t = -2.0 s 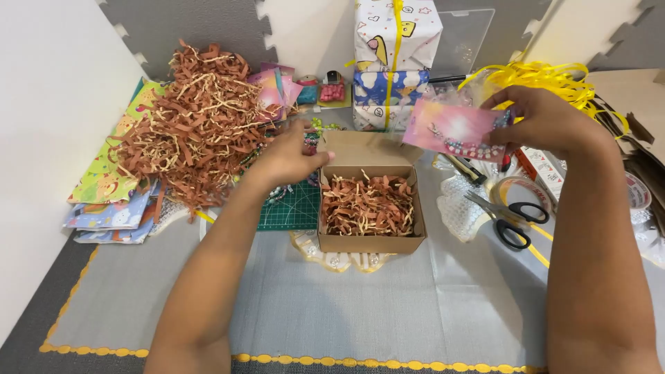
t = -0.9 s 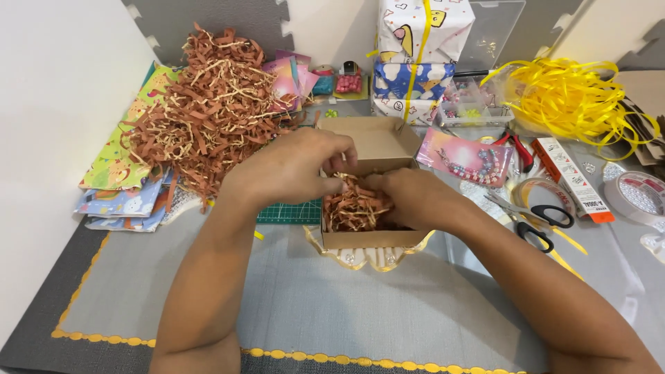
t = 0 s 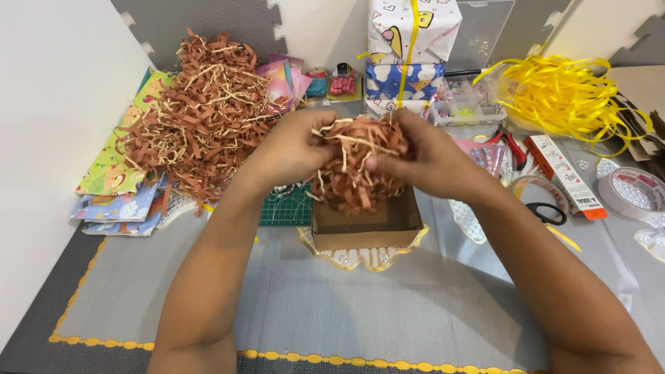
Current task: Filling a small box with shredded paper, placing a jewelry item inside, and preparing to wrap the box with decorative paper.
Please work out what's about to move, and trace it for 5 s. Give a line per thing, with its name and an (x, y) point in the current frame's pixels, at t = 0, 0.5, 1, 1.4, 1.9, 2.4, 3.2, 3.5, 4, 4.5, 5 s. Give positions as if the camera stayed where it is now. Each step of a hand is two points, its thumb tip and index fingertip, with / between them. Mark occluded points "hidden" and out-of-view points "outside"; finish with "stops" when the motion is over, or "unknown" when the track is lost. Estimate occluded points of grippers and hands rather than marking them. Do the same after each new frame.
small clump of brown shredded paper: (359, 161) (361, 156) (359, 170) (359, 158) (361, 159) (372, 172) (373, 185) (364, 198) (364, 195) (365, 171) (360, 155)
left hand: (341, 148)/(352, 139) (295, 135)/(304, 127) (339, 165)/(356, 131) (320, 161)/(333, 136) (316, 134)/(322, 123) (366, 211)/(378, 151) (306, 214)/(302, 210) (338, 147)/(353, 133) (344, 153)/(341, 150) (338, 160)/(351, 138) (346, 141)/(357, 111)
right hand: (374, 165)/(378, 134) (399, 164)/(399, 135) (380, 163)/(371, 141) (403, 147)/(400, 123) (392, 166)/(393, 125) (398, 158)/(386, 135) (410, 179)/(392, 163) (407, 203)/(375, 207) (403, 189)/(386, 181) (395, 148)/(402, 130) (372, 188)/(373, 123)

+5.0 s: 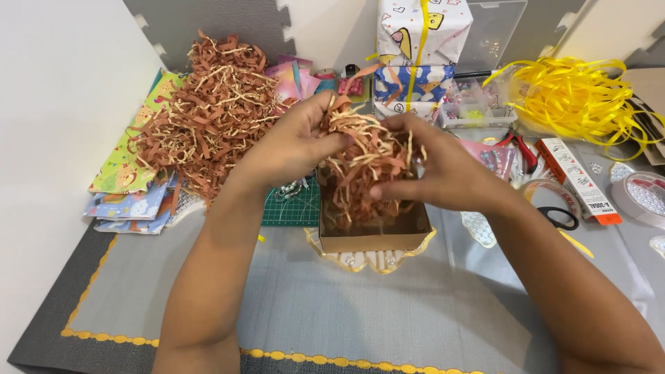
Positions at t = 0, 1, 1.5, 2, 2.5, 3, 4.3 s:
small clump of brown shredded paper: (368, 158) (378, 168) (378, 156) (380, 176) (375, 167) (379, 151) (362, 223)
left hand: (354, 143)/(365, 113) (350, 177)/(370, 144) (371, 148)/(380, 123) (372, 184)/(379, 113) (327, 157)/(339, 145) (324, 138)/(346, 115) (392, 176)/(396, 147)
right hand: (379, 191)/(381, 125) (410, 166)/(410, 131) (376, 179)/(391, 134) (404, 174)/(386, 141) (429, 143)/(419, 127) (402, 159)/(410, 120) (408, 238)/(381, 239)

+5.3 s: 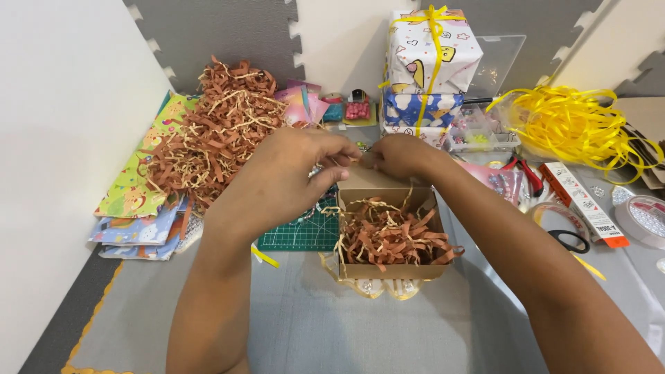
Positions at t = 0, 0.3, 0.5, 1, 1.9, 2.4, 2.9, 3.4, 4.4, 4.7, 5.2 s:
small clump of brown shredded paper: (393, 235) (393, 235) (393, 235) (377, 247) (390, 202) (383, 207) (393, 200) (400, 202) (404, 197) (408, 173) (411, 183)
left hand: (345, 174)/(358, 161) (340, 170)/(353, 151) (338, 169)/(350, 152) (337, 178)/(345, 171) (381, 212)/(392, 152) (350, 200)/(360, 163) (332, 209)/(358, 161) (375, 220)/(384, 173) (358, 194)/(378, 159) (374, 209)/(367, 109) (355, 203)/(350, 193)
right hand: (377, 165)/(379, 165) (384, 179)/(390, 185) (403, 205)/(401, 213) (391, 254)/(352, 236) (405, 221)/(388, 178) (406, 241)/(401, 195) (444, 192)/(429, 173) (407, 206)/(394, 189) (408, 217)/(392, 174) (409, 173)/(433, 163) (452, 173)/(440, 176)

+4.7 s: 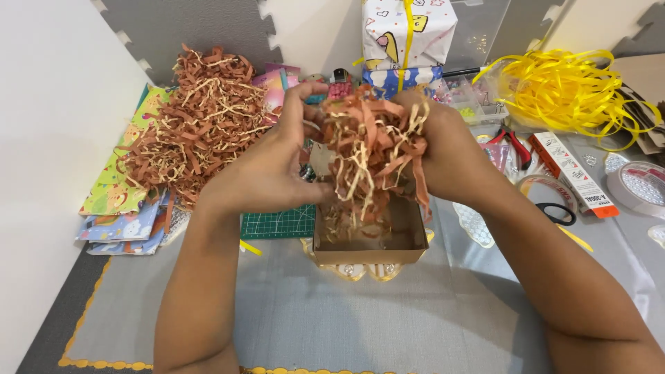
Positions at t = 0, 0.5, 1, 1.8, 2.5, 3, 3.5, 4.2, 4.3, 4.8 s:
small clump of brown shredded paper: (372, 153) (382, 163) (369, 188) (361, 192) (358, 195) (364, 165) (362, 157) (356, 191) (353, 198) (376, 179)
left hand: (341, 193)/(328, 88) (330, 187)/(322, 177) (358, 215)/(355, 120) (341, 175)/(347, 143) (354, 192)/(358, 146) (303, 166)/(309, 152) (309, 147)/(336, 133) (333, 168)/(339, 143) (338, 172)/(343, 152) (372, 199)/(373, 109)
right hand: (378, 153)/(402, 141) (425, 150)/(414, 153) (403, 189)/(378, 159) (382, 201)/(359, 155) (367, 198)/(348, 171) (419, 135)/(414, 116) (409, 119)/(419, 116) (376, 211)/(376, 183) (376, 225)/(364, 193) (376, 183)/(384, 143)

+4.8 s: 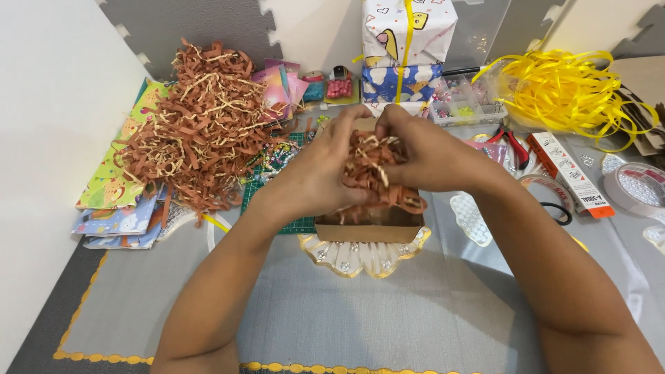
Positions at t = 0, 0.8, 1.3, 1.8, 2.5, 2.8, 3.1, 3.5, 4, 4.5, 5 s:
small clump of brown shredded paper: (374, 176) (362, 148) (371, 191) (370, 194) (371, 206) (368, 200) (355, 205) (365, 189) (369, 202) stops
left hand: (370, 195)/(373, 105) (355, 154)/(331, 123) (324, 194)/(327, 166) (334, 163)/(341, 146) (346, 183)/(348, 174) (307, 199)/(328, 166) (315, 240)/(329, 201) (323, 203)/(331, 197) (350, 175)/(365, 172) (343, 197)/(356, 187) (347, 175)/(350, 168)
right hand: (374, 180)/(383, 140) (392, 136)/(393, 125) (404, 172)/(394, 157) (399, 135)/(387, 133) (379, 188)/(379, 196) (415, 212)/(395, 207) (378, 207)/(378, 207) (384, 161)/(376, 164) (387, 152)/(373, 140) (411, 163)/(396, 173) (392, 134)/(389, 133)

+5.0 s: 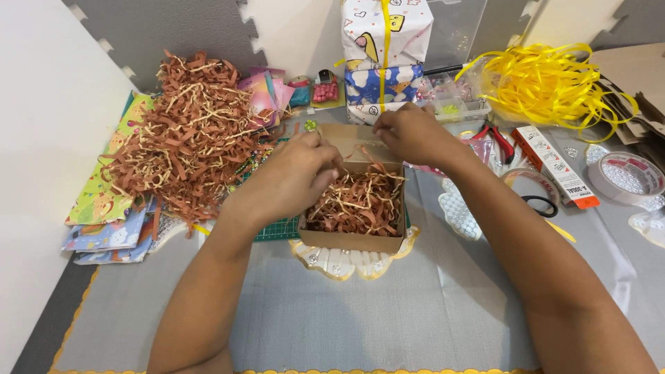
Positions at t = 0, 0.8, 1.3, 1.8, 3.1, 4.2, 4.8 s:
pink packet with beaded jewelry: (457, 156) (457, 156) (457, 156) (457, 156) (355, 169) (339, 188) (342, 200)
small clump of brown shredded paper: (357, 204) (360, 202) (358, 203) (365, 207) (358, 223) stops
small brown cardboard box: (352, 201) (352, 201) (352, 201) (352, 201) (366, 204) stops
left hand: (334, 178)/(337, 171) (340, 211)/(343, 199) (318, 212)/(330, 188) (363, 189)/(367, 177) (323, 208)/(323, 185) (300, 194)/(297, 171) (305, 195)/(312, 190)
right hand: (379, 135)/(376, 134) (381, 151)/(368, 168) (399, 182)/(394, 180) (420, 134)/(425, 127) (412, 156)/(410, 149) (395, 173)/(397, 140) (400, 181)/(403, 144)

